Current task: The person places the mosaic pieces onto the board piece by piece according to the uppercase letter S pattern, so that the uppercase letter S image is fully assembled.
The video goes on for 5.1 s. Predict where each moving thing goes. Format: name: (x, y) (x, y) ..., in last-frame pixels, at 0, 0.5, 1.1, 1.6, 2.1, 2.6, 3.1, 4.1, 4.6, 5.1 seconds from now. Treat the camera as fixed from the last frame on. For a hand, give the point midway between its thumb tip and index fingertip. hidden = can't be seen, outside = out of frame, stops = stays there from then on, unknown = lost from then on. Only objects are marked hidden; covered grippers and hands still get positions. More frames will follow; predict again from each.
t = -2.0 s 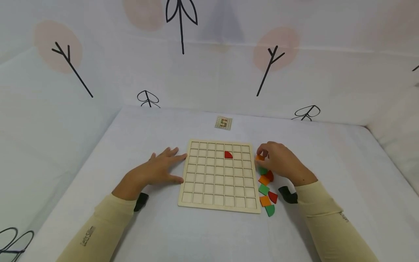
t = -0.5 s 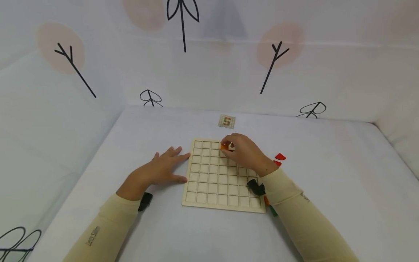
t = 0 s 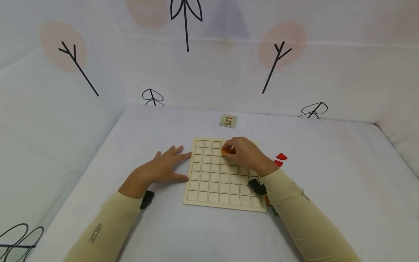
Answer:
right hand: (229, 154) (229, 155) (229, 154) (229, 153) (229, 153) (229, 152) (250, 152) (282, 160) (281, 166) (282, 166)

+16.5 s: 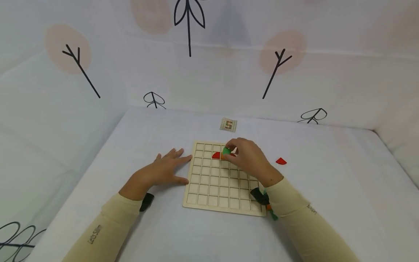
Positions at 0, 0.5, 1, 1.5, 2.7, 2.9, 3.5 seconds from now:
green square piece: (226, 151) (216, 156) (216, 162) stops
right hand: (230, 155) (220, 159) (220, 166) (221, 166) (221, 164) (221, 164) (236, 157)

